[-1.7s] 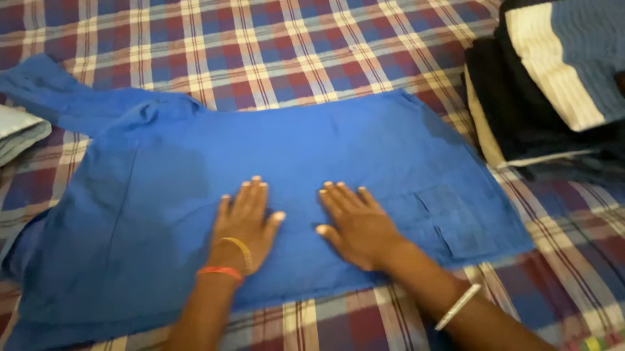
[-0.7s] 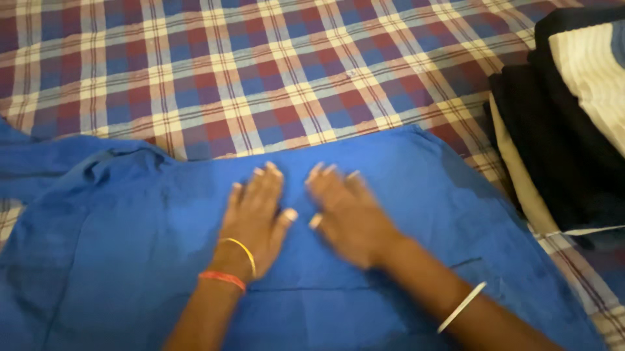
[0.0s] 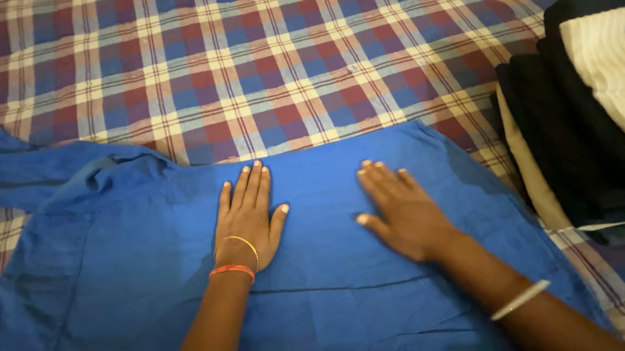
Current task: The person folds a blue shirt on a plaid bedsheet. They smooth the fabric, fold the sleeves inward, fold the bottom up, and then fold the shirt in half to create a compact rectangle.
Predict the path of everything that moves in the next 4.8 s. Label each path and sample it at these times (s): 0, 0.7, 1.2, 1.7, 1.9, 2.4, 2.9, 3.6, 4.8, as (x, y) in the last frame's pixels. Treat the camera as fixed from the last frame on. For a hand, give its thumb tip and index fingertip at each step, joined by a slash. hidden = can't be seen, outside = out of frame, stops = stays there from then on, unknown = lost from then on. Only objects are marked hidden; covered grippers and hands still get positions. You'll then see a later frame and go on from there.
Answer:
blue long-sleeved shirt: (283, 258) (283, 258) (283, 258) (283, 258) (283, 258) (283, 258) (292, 256) (276, 300) (279, 303)
left hand: (284, 204)/(262, 166) (283, 204)/(264, 168) (286, 200)/(265, 163) (186, 203)/(161, 166) (282, 220)/(265, 179) (227, 193)/(208, 157) (176, 185)/(181, 175) (184, 294)/(185, 282) (241, 247)/(201, 211)
right hand: (361, 216)/(364, 169) (409, 164)/(437, 126) (390, 167)/(411, 132) (406, 160)/(424, 129) (341, 214)/(344, 171) (387, 166)/(406, 125) (415, 139)/(408, 127) (471, 223)/(470, 216) (346, 252)/(352, 205)

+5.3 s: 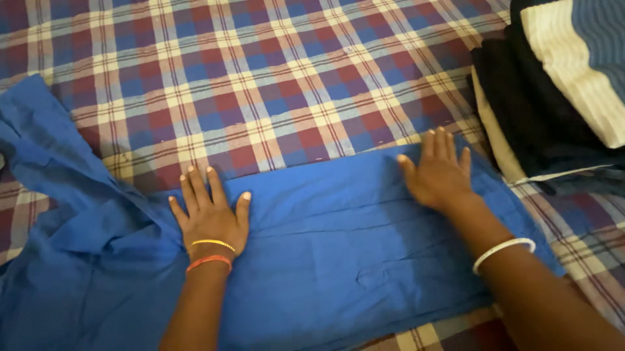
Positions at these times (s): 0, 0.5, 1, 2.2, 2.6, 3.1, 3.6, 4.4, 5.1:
blue long-sleeved shirt: (278, 253) (278, 253) (278, 253) (278, 253) (278, 253) (278, 253) (283, 247) (271, 244) (283, 238)
left hand: (246, 194)/(206, 168) (241, 196)/(206, 170) (261, 190)/(222, 162) (229, 224)/(191, 202) (227, 224)/(187, 201) (82, 189)/(58, 174) (115, 177)/(90, 171) (8, 232)/(11, 223) (119, 295)/(98, 304)
right hand: (398, 158)/(428, 128) (331, 203)/(347, 164) (409, 177)/(441, 149) (294, 208)/(311, 167) (315, 203)/(339, 168) (318, 204)/(342, 169) (319, 203)/(343, 169) (321, 202)/(345, 168) (249, 232)/(251, 210)

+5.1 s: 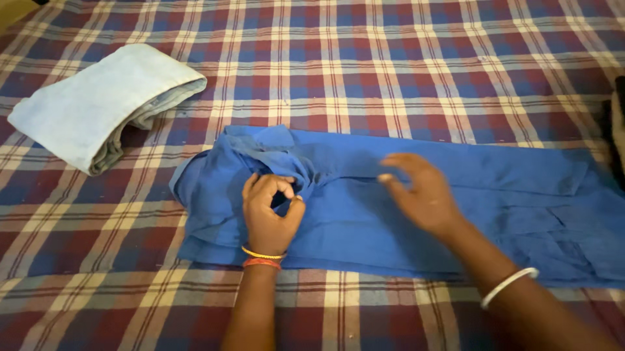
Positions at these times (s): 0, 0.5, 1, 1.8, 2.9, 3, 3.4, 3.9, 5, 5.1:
blue long-sleeved shirt: (391, 205) (393, 206) (396, 207) (395, 208) (391, 211) (393, 213) stops
left hand: (298, 195)/(288, 196) (238, 174)/(247, 175) (255, 190)/(256, 163) (248, 184)/(255, 174) (341, 206)/(329, 201) (335, 207)/(324, 202) (324, 188)/(317, 182) (306, 170)/(300, 168) (288, 143)/(283, 147) (285, 154)/(279, 153)
right hand: (386, 180)/(388, 165) (307, 176)/(310, 166) (347, 188)/(355, 180) (447, 194)/(453, 180) (485, 198)/(493, 200) (491, 202)/(497, 201) (466, 196)/(456, 204) (472, 180)/(464, 169) (465, 189)/(477, 182) (473, 185)/(485, 185)

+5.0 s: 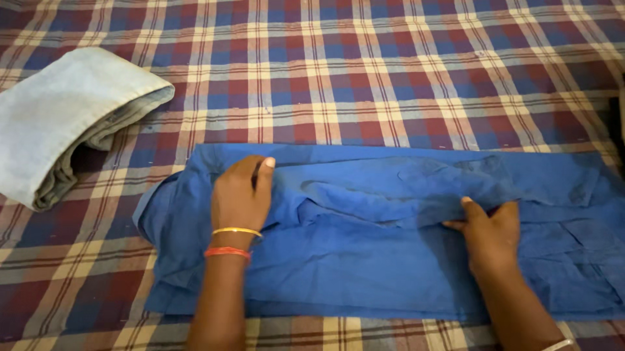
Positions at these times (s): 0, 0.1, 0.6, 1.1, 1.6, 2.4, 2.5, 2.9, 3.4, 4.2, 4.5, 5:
left hand: (272, 163)/(267, 166) (270, 174)/(263, 173) (260, 167)/(256, 158) (259, 162)/(254, 155) (256, 158)/(252, 153) (247, 164)/(242, 160) (246, 167)/(240, 164) (259, 162)/(248, 153) (353, 255)/(332, 208) (359, 258)/(334, 249) (347, 203)/(311, 171) (328, 207)/(269, 173)
right hand: (466, 201)/(478, 193) (474, 196)/(486, 195) (489, 210)/(519, 201) (307, 232)/(321, 215) (316, 211)/(319, 220) (341, 256)/(357, 260) (343, 257)/(357, 255) (466, 221)/(469, 202) (509, 198)/(514, 181) (557, 226)/(551, 209) (532, 193)/(534, 179) (478, 198)/(517, 176)

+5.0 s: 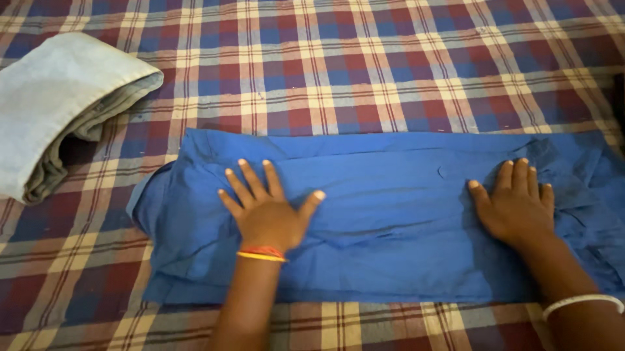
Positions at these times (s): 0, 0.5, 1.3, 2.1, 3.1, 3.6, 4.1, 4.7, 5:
left hand: (321, 193)/(261, 161) (264, 165)/(215, 147) (252, 159)/(203, 141) (268, 150)/(232, 127) (242, 143)/(214, 124) (279, 143)/(250, 122) (294, 168)/(259, 142) (353, 195)/(319, 165) (323, 211)/(287, 183)
right hand: (473, 183)/(513, 160) (449, 172)/(481, 143) (315, 268)/(303, 224) (297, 246)/(287, 204) (326, 164)/(326, 131) (327, 164)/(327, 131) (328, 169)/(329, 136) (370, 196)/(384, 155) (456, 197)/(477, 157)

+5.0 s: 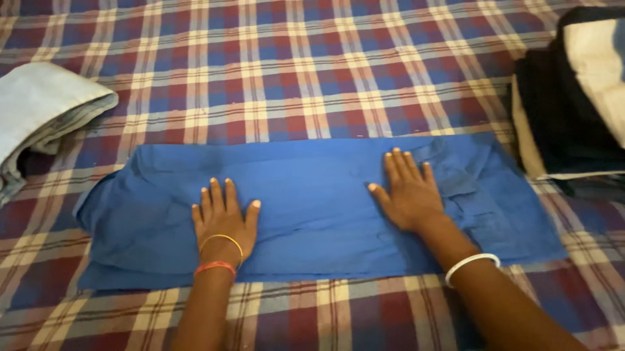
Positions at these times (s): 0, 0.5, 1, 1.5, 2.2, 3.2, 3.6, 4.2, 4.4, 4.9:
left hand: (256, 202)/(225, 178) (307, 195)/(278, 167) (216, 196)/(185, 181) (236, 203)/(199, 182) (164, 177)/(134, 156) (305, 186)/(281, 160) (307, 191)/(281, 161) (437, 180)/(412, 148) (434, 180)/(409, 147) (432, 184)/(407, 151)
right hand: (371, 185)/(390, 150) (393, 188)/(409, 157) (406, 186)/(426, 159) (413, 186)/(432, 160) (266, 213)/(271, 176) (357, 193)/(372, 160) (448, 189)/(467, 164) (495, 178)/(512, 167) (504, 180)/(525, 174) (484, 195)/(509, 184)

